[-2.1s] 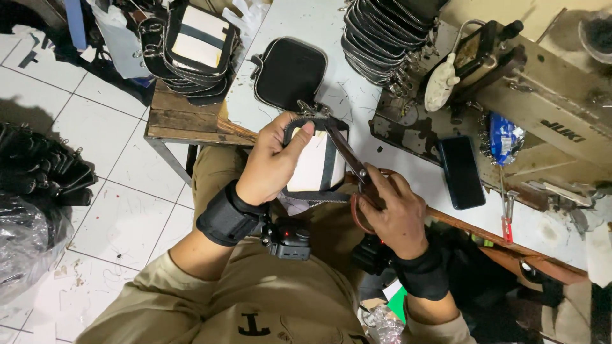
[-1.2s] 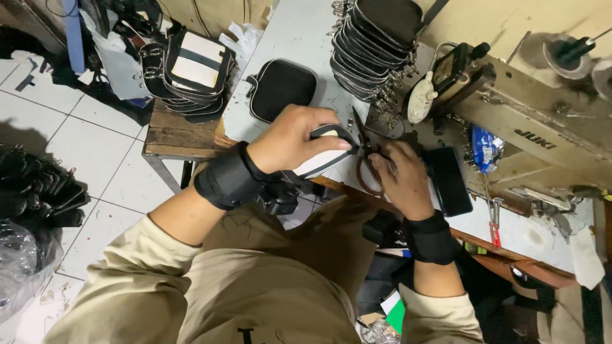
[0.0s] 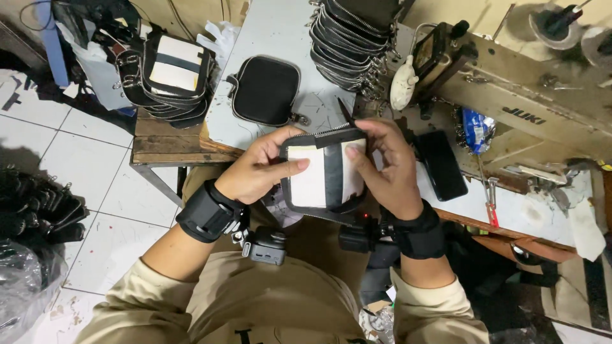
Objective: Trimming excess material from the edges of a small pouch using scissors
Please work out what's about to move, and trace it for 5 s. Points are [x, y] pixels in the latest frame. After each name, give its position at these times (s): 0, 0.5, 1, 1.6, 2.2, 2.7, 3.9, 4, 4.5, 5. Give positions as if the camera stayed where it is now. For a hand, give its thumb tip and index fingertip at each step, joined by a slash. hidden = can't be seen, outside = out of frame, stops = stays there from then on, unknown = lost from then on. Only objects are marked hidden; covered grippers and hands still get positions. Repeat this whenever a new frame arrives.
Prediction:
black zippered pouch panel with white striped lining: [325, 172] [316, 177] [311, 179] [307, 180] stops
right hand: [351, 149]/[358, 120] [346, 151]/[345, 139] [345, 147]/[345, 148] [344, 151]/[339, 145] [349, 148]/[346, 146] [351, 151]/[350, 144] [333, 151]/[334, 150] [336, 151]/[333, 148] [331, 150]/[328, 143] [333, 148]/[334, 150]

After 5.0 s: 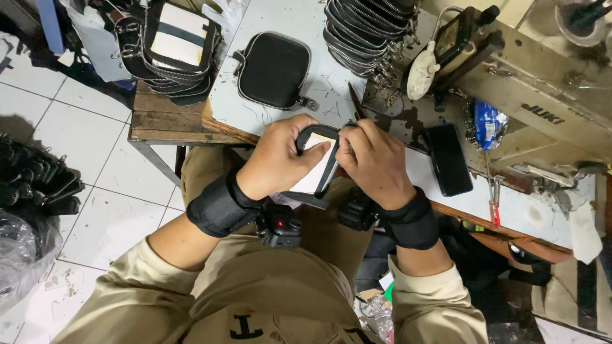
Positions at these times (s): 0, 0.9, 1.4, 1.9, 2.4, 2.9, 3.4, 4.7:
left hand: [325, 143]/[324, 135] [326, 142]/[324, 140] [321, 141]/[318, 139] [322, 141]/[321, 140] [325, 146]/[320, 136] [324, 143]/[321, 141] [324, 146]/[322, 147] [325, 147]/[325, 148]

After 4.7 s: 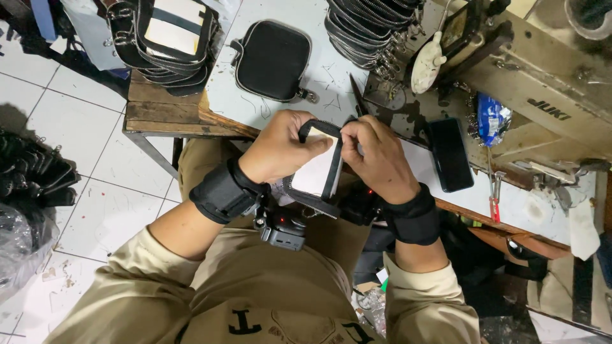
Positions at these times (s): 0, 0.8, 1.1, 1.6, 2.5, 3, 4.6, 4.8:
large metal scissors with brown handles: [361, 106] [361, 106] [361, 106] [361, 106] [370, 128] [353, 149] [387, 139] [385, 139]
black zippered pouch panel with white striped lining: [317, 163] [317, 165] [317, 164] [318, 165] [298, 139] [301, 137] outside outside
left hand: [327, 140]/[326, 141] [327, 141]/[328, 139] [326, 141]/[328, 138] [327, 142]/[326, 139] [282, 119]/[279, 111] [286, 120]/[281, 113] outside outside
right hand: [346, 136]/[345, 134] [343, 138]/[342, 129] [342, 137]/[344, 132] [349, 133]/[348, 129] [377, 160]/[385, 132] [359, 173]/[364, 145] [384, 159]/[394, 135] [383, 160]/[392, 135]

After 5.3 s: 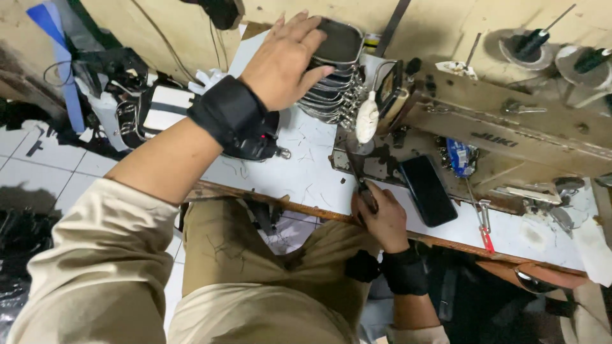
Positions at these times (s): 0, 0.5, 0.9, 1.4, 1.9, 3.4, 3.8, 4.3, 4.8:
black zippered pouch panel with white striped lining: [334, 42] [316, 62] stops
black zippered pouch panel with white striped lining: [251, 139] [253, 124] [249, 99] [291, 183] [280, 201] [278, 208] stops
left hand: [328, 69]/[322, 35] [257, 159]/[260, 140] [234, 87]/[226, 84] [242, 161]/[243, 162] [268, 174]/[274, 176] [269, 185]/[276, 190] stops
right hand: [359, 200]/[367, 181] [357, 199]/[367, 181] [360, 200]/[370, 185] [321, 184]/[339, 148] [299, 184]/[298, 166] [294, 186]/[295, 176] [302, 185]/[304, 185] [297, 187]/[300, 183] [297, 192]/[305, 187]

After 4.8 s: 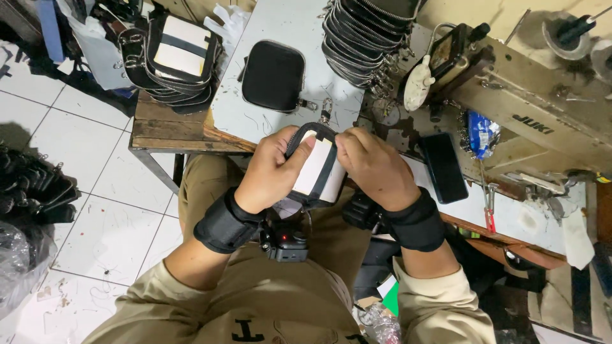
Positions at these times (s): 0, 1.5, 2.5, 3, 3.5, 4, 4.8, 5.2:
black zippered pouch panel with white striped lining: [317, 164] [318, 165] [321, 168] [322, 169] [327, 172] [323, 172] [323, 172] [328, 175]
right hand: [335, 150]/[342, 145] [352, 137]/[351, 135] [341, 137]/[341, 135] [341, 139]/[342, 138] [369, 130]/[363, 113] [365, 131]/[360, 135] [363, 133]/[363, 130] [368, 131]/[363, 115]

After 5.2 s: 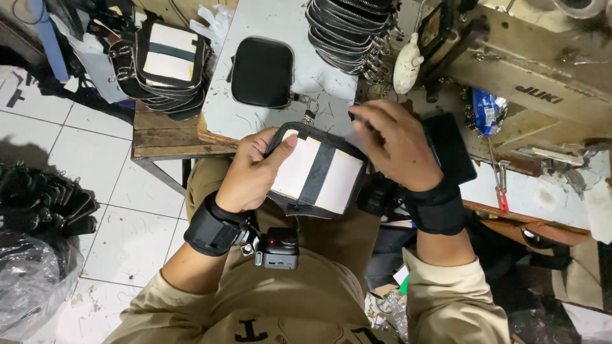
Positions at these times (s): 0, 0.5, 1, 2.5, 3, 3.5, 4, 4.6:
black zippered pouch panel with white striped lining: [318, 171] [316, 171] [315, 171] [309, 170] [305, 169] stops
right hand: [357, 122]/[350, 105] [349, 123]/[347, 131] [344, 130]/[342, 134] [342, 148]/[349, 155] [340, 145]/[340, 142] [337, 146]/[345, 148] [338, 150]/[338, 143] [344, 143]/[343, 140]

